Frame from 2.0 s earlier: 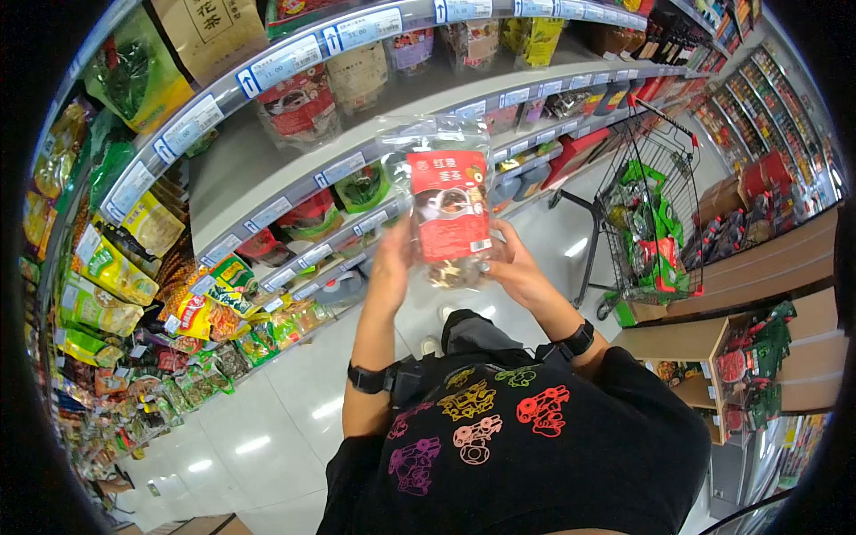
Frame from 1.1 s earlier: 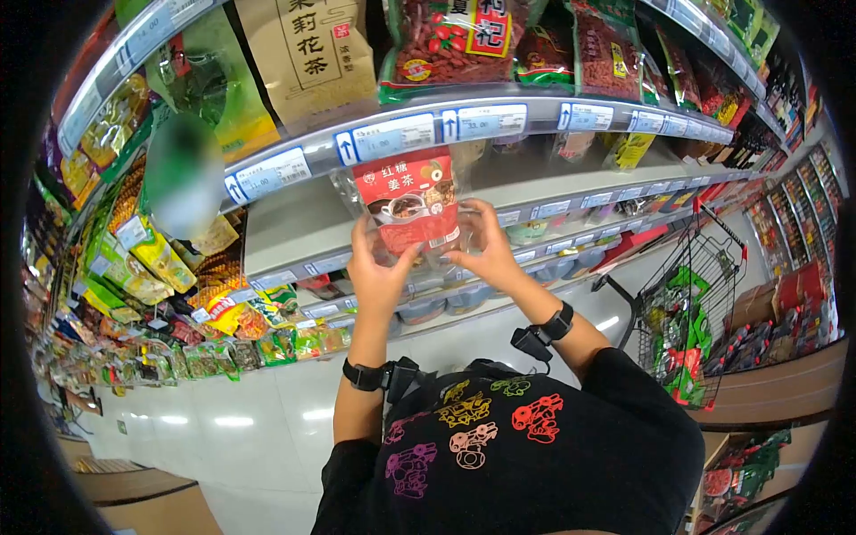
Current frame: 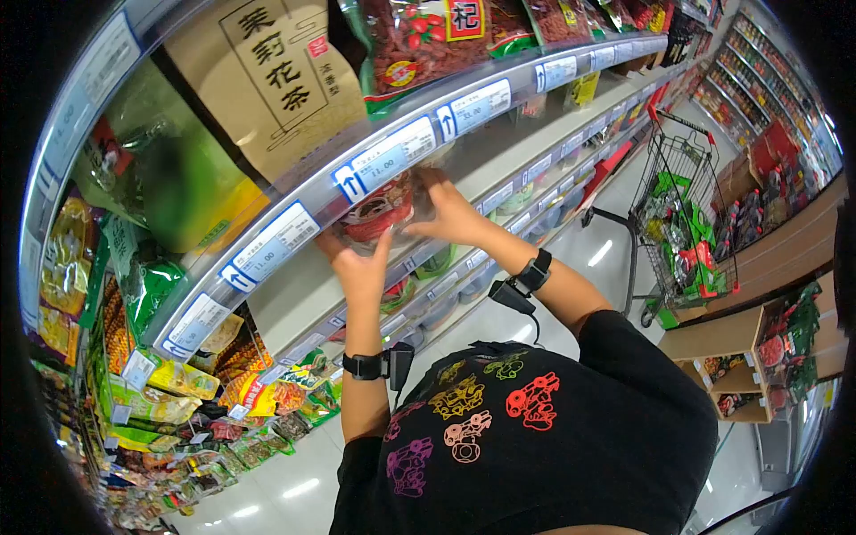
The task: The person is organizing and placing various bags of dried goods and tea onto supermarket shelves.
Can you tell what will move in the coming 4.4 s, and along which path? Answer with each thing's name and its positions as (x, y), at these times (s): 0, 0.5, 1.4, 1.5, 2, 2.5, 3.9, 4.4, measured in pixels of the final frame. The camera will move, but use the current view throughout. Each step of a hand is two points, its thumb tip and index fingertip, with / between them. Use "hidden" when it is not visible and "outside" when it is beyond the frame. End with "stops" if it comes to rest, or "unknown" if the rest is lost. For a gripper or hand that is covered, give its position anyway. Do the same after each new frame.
clear bag with beige label: hidden (444, 154) (454, 151) (456, 152) (446, 155) (465, 146) hidden hidden
left hand: (386, 231)/(326, 215) (394, 231)/(321, 219) (393, 229)/(316, 224) (392, 230)/(317, 225) (395, 227)/(320, 218) (491, 296)/(493, 281) (626, 251)/(617, 255) (691, 207)/(688, 211)
right hand: (412, 225)/(418, 165) (462, 124)/(460, 115) (481, 117)/(476, 112) (481, 117)/(476, 112) (476, 124)/(468, 122) (525, 164)/(529, 146) (661, 304)/(657, 306) (706, 235)/(702, 235)

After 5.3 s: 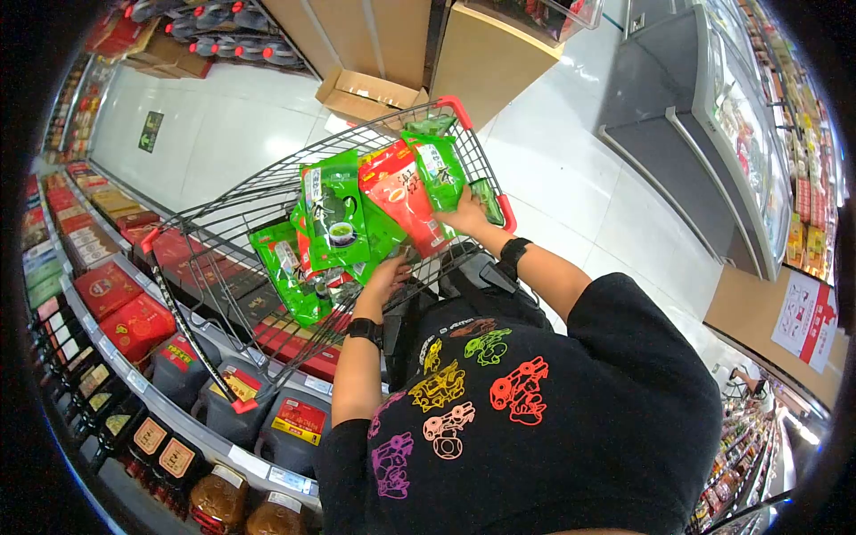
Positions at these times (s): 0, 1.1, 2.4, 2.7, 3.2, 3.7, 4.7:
green tea bag with teacup picture: (334, 211) (345, 209) (422, 190) (446, 179) (432, 187) (441, 177) (441, 177)
green tea bag with white label: (439, 171) (431, 176) (480, 246) (500, 224) (494, 219) (507, 204) (507, 204)
red pouch with clear window: hidden hidden (303, 241) (303, 241) (310, 231) (303, 253) (338, 269)
left hand: (401, 256)/(408, 261) (317, 253)/(316, 265) (444, 279)/(437, 281) (394, 244)/(399, 247) (319, 251)/(328, 260) (293, 268)/(296, 275) (339, 314)/(328, 321)
right hand: (437, 218)/(470, 184) (362, 230)/(392, 225) (449, 220)/(463, 207) (486, 192)/(502, 178) (436, 210)/(444, 190) (369, 213)/(381, 206) (365, 229)/(374, 214)

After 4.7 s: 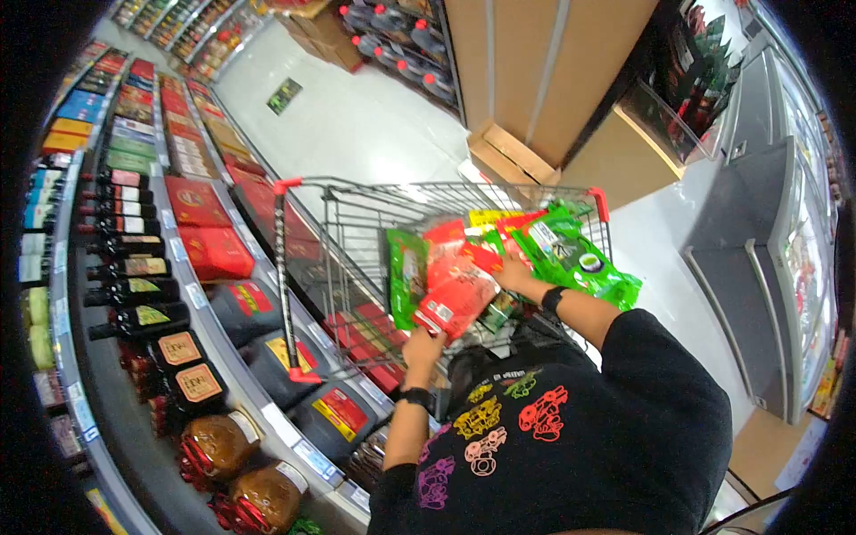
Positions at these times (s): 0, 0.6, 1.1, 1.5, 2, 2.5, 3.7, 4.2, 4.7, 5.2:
red pouch with clear window: (457, 294) (454, 294) (468, 297) (481, 300) (487, 306) stops
left hand: (443, 332)/(426, 335) (429, 325)/(421, 329) (445, 322)/(431, 320) (444, 322)/(441, 327) (445, 257)/(436, 258) (460, 242)/(445, 230) (431, 258)/(427, 254) (429, 257)/(426, 257) (427, 259)/(424, 258) (424, 262)/(421, 264)
right hand: (494, 270)/(504, 261) (501, 279)/(509, 285) (535, 318)/(536, 318) (527, 312)/(533, 310) (491, 252)/(496, 252) (471, 232)/(473, 224) (451, 234)/(448, 222) (452, 232)/(450, 217) (455, 226)/(458, 225) (471, 223)/(469, 218)

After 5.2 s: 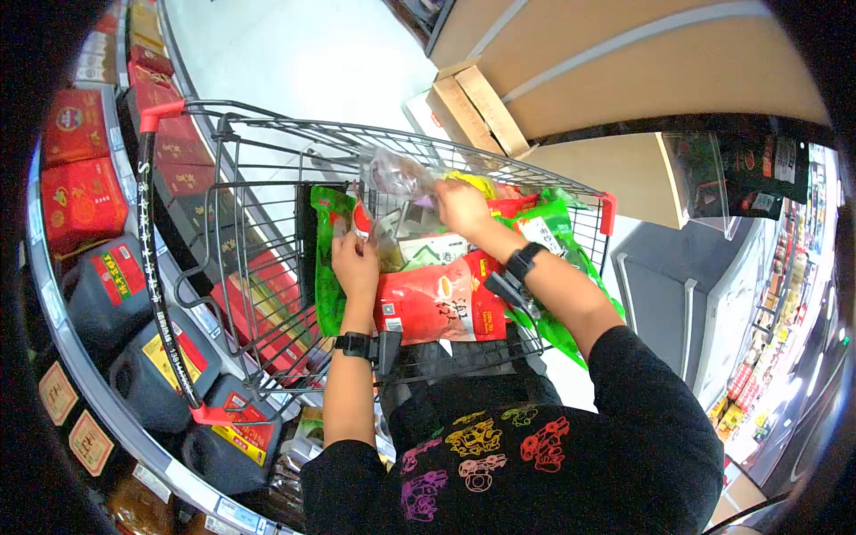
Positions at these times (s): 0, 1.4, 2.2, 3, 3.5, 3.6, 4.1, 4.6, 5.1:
clear bag with yellow label: (468, 185) (460, 196) (463, 214) (453, 212) (390, 247) (375, 267) (370, 299) (364, 312) (364, 312)
clear bag of brown dried goods: (399, 194) (398, 256) (413, 266) (363, 247) stops
pale green and white tea pouch: hidden hidden hidden (461, 201) (461, 201) (461, 201) (461, 201) (474, 187) (467, 183)
left hand: (365, 243)/(360, 246) (361, 277)/(348, 258) (431, 216)/(418, 194) (429, 198)/(429, 201) (364, 245)/(369, 239) (338, 283)/(326, 255) (450, 231)/(447, 206) (437, 234)/(426, 217) (433, 241)/(418, 225)
right hand: (443, 198)/(441, 191) (492, 231)/(498, 231) (495, 259)/(500, 257) (456, 260)/(463, 262) (428, 310)/(430, 307) (418, 346)/(421, 339) (431, 368)/(428, 357) (446, 205)/(444, 200) (407, 201)/(406, 198)

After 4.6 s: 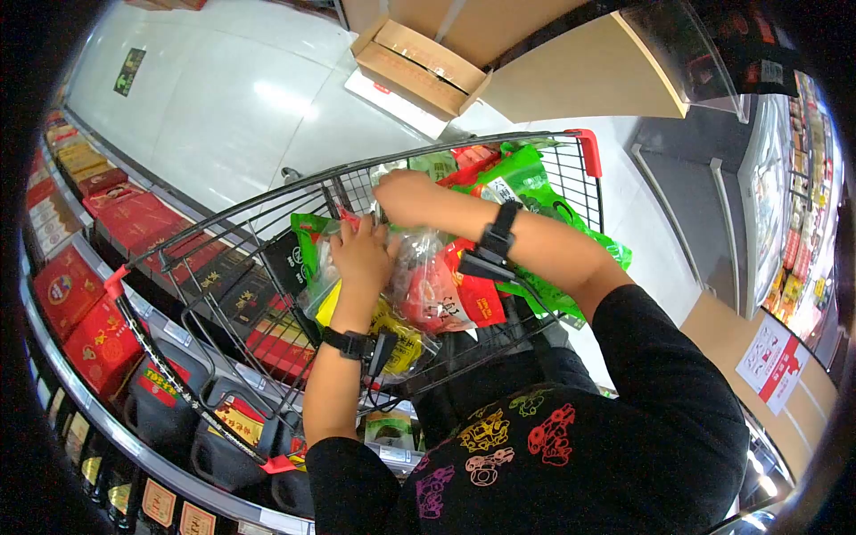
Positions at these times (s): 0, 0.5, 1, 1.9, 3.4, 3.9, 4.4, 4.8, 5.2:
clear tea bag with purple label: hidden hidden hidden (424, 217) (495, 277) stops
pale green and white tea pouch: (421, 167) (429, 192) stops
left hand: (396, 241)/(381, 225) (394, 250)/(376, 237) (392, 254)/(376, 241) (370, 273)/(350, 253) (387, 258)/(374, 253) (385, 255)/(373, 250) (386, 252)/(373, 246) (384, 253)/(371, 248) (378, 269)/(365, 263)
right hand: (392, 207)/(390, 200) (368, 202)/(367, 198) (373, 196)/(372, 191) (401, 234)/(395, 229) (399, 191)/(400, 191) (399, 185)/(400, 181) (397, 182)/(399, 179) (395, 214)/(393, 209) (406, 225)/(403, 222)

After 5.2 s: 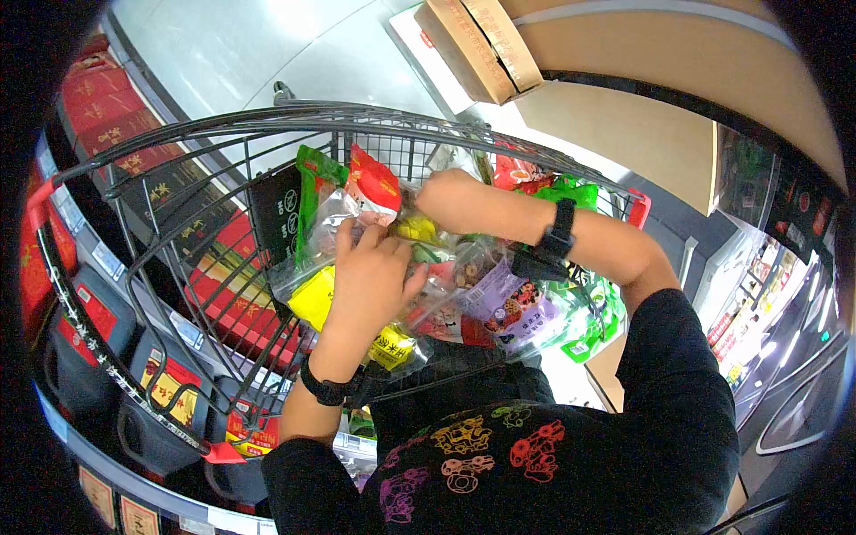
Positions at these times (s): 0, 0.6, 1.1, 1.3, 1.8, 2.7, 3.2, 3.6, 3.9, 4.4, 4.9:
clear tea bag with purple label: (508, 301) (508, 301) (508, 301) (508, 301) (506, 295) (563, 467) (570, 511) (603, 457) (550, 457) (563, 466) (552, 481)
clear ginger tea bag with red label: (435, 181) (442, 214) (486, 369) (479, 304) (450, 284) (438, 299) stops
left hand: (423, 266)/(402, 251) (426, 269)/(407, 255) (407, 327)/(427, 269) (452, 327)/(443, 299) (454, 316)/(423, 293) (529, 471)/(506, 490) (513, 530)/(533, 503) (587, 494)/(597, 469) (583, 477)/(571, 471) (596, 476)/(585, 478) (590, 489)/(581, 489)
right hand: (446, 214)/(442, 208) (505, 240)/(508, 228) (645, 388)/(633, 388) (580, 291)/(586, 289) (560, 335)/(579, 300) (609, 506)/(609, 513) outside (626, 527)/(623, 531) (613, 484)/(587, 487) (600, 484)/(579, 484) (584, 495)/(567, 496)

